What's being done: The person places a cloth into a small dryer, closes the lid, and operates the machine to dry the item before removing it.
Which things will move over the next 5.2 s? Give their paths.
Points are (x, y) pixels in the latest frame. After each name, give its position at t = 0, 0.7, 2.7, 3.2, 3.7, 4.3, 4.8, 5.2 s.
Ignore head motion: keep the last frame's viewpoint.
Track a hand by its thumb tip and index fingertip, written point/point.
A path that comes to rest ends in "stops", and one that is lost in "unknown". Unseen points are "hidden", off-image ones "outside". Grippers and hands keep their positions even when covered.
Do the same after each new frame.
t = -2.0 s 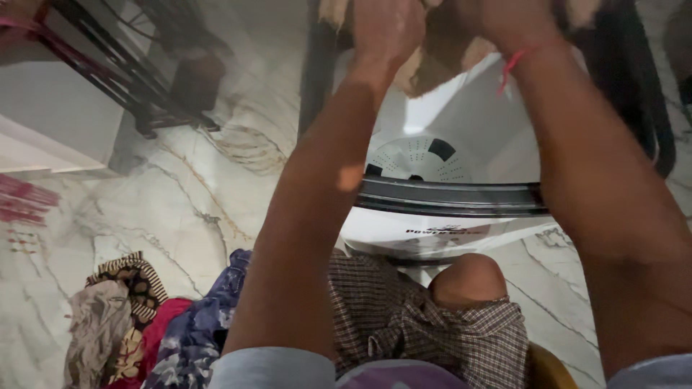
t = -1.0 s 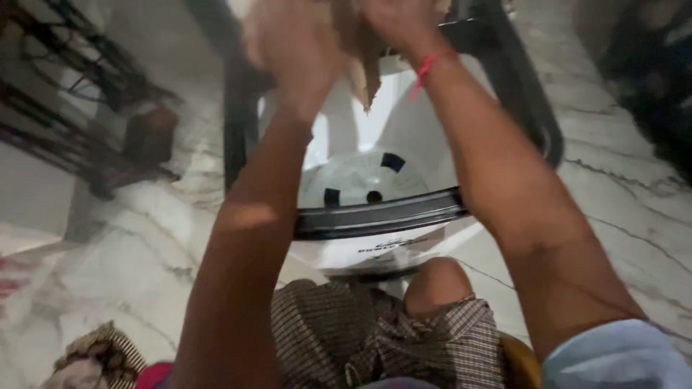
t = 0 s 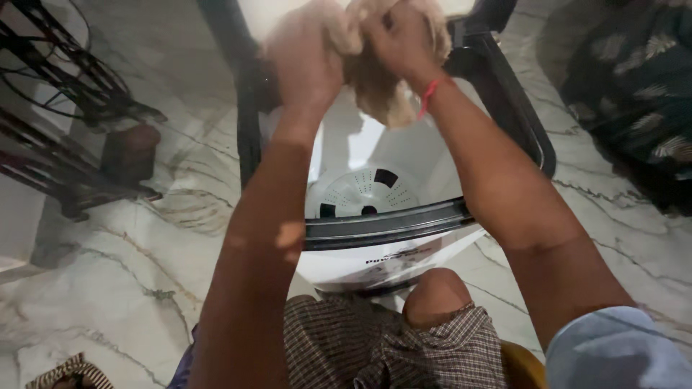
tan cloth: (381, 67) (360, 84) hidden hidden hidden outside (254, 3) outside
left hand: (325, 38)/(322, 15) (339, 48)/(336, 21) (331, 43)/(318, 21) (335, 33)/(325, 4) (321, 39)/(309, 14) (339, 36)/(321, 5) (340, 44)/(327, 14) (334, 33)/(309, 10)
right hand: (367, 19)/(380, 23) (333, 23)/(344, 47) unknown

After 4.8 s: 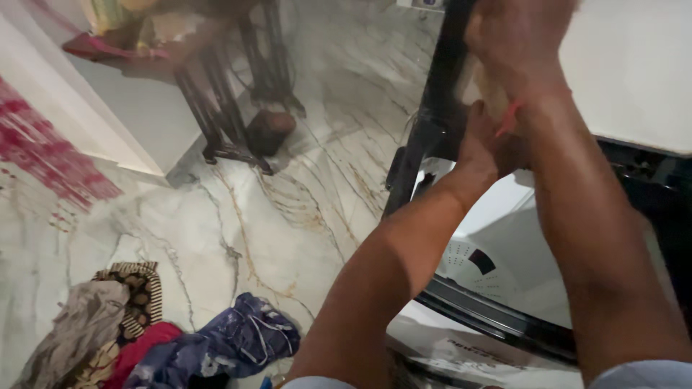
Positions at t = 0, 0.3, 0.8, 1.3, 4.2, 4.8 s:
tan cloth: (484, 81) (527, 75) (505, 84) (591, 88) (484, 2) (527, 27)
left hand: (532, 141)/(535, 111) (532, 129)/(519, 101) (512, 133)/(513, 107) (526, 132)/(524, 94) outside outside
right hand: (511, 18)/(511, 14) (548, 2)/outside outside outside unknown

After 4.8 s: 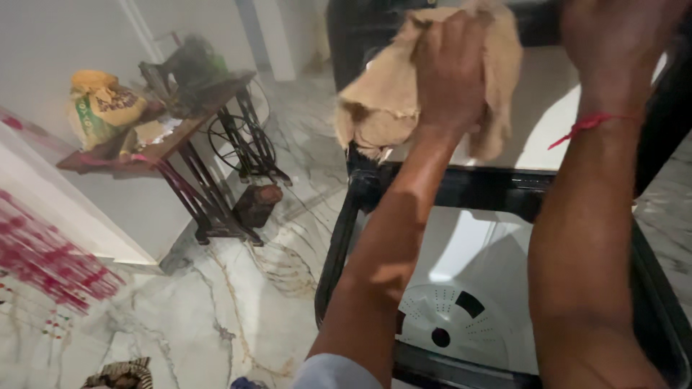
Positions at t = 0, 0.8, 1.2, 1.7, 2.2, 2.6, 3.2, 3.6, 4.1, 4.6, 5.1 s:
tan cloth: (416, 86) (376, 75) (375, 82) (373, 89) (391, 92) (424, 203) (455, 322) (451, 347) (442, 330) (427, 311) (417, 314)
small white washer-dryer with black rim: (481, 286) (481, 286) (481, 286) (481, 286) (481, 286) (481, 286) (493, 337) (487, 355) (478, 332) (472, 324) (467, 324)
left hand: (462, 42)/(472, 9) (388, 34)/(391, 11) unknown

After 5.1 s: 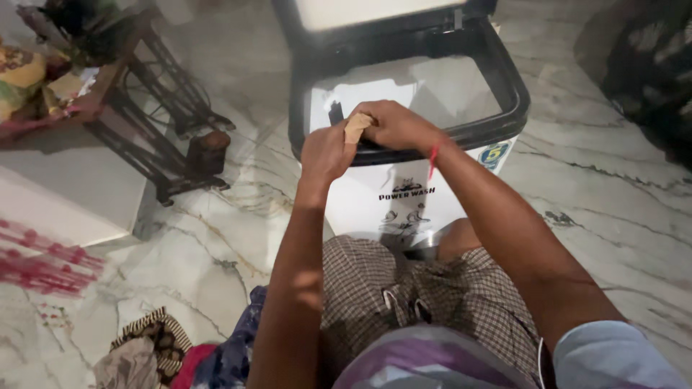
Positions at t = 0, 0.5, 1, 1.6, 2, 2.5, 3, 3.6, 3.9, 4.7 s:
tan cloth: (358, 128) (431, 35) (409, 87) (377, 55) (411, 86) (408, 84) (400, 71) (435, 88) (442, 83) (450, 84)
left hand: (358, 131)/(355, 128) (357, 135)/(351, 138) (383, 62)/(384, 67) (381, 98)/(377, 100) (392, 99)/(386, 89) (388, 104)/(382, 95) (395, 101)/(389, 85) (394, 103)/(386, 87) (392, 104)/(388, 88) (390, 108)/(387, 96)
right hand: (366, 129)/(355, 117) outside (390, 56)/(387, 48) (386, 57)/(381, 48) (401, 60)/(403, 48) (418, 46)/(422, 44) (392, 59)/(390, 53) (447, 41)/(452, 37) (440, 36)/(438, 32) (469, 23)/(477, 23)

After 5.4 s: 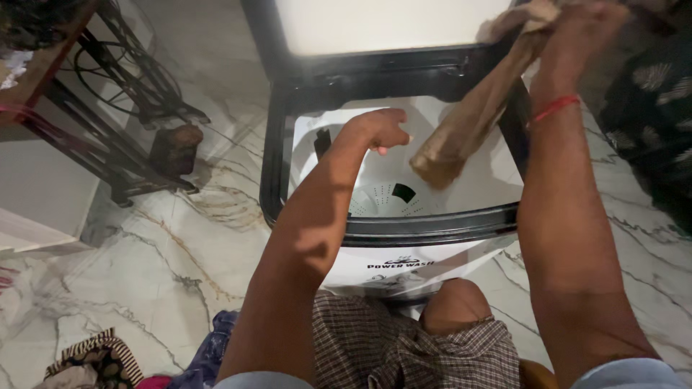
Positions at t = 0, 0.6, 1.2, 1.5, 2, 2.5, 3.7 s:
tan cloth: (481, 103) (474, 114) (482, 108) (472, 121) (474, 112) (477, 107) (474, 114)
right hand: (562, 9)/(559, 14) (495, 40)/(506, 47) (498, 42)/(528, 21) (496, 48)/(517, 34) (509, 33)/(520, 19) (517, 19)/(527, 9) (508, 33)/(521, 16)

